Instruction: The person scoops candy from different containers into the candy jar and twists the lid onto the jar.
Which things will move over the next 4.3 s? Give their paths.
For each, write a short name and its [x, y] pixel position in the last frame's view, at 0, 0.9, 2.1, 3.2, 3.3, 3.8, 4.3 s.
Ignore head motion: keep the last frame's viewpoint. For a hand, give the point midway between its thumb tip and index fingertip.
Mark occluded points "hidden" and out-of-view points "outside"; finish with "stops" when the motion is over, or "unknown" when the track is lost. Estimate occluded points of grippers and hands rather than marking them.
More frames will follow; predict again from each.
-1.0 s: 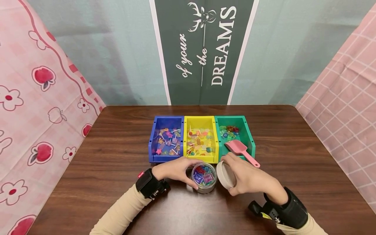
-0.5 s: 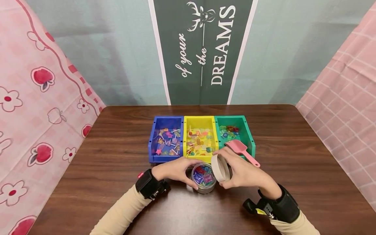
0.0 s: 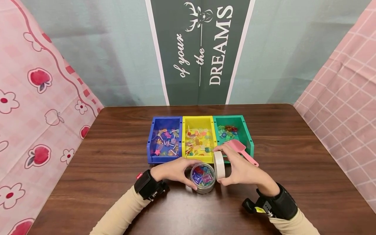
round beige jar lid: [219, 166] [216, 169] [209, 172] [205, 173] stops
right hand: [220, 168] [218, 171] [212, 174] [207, 176] stops

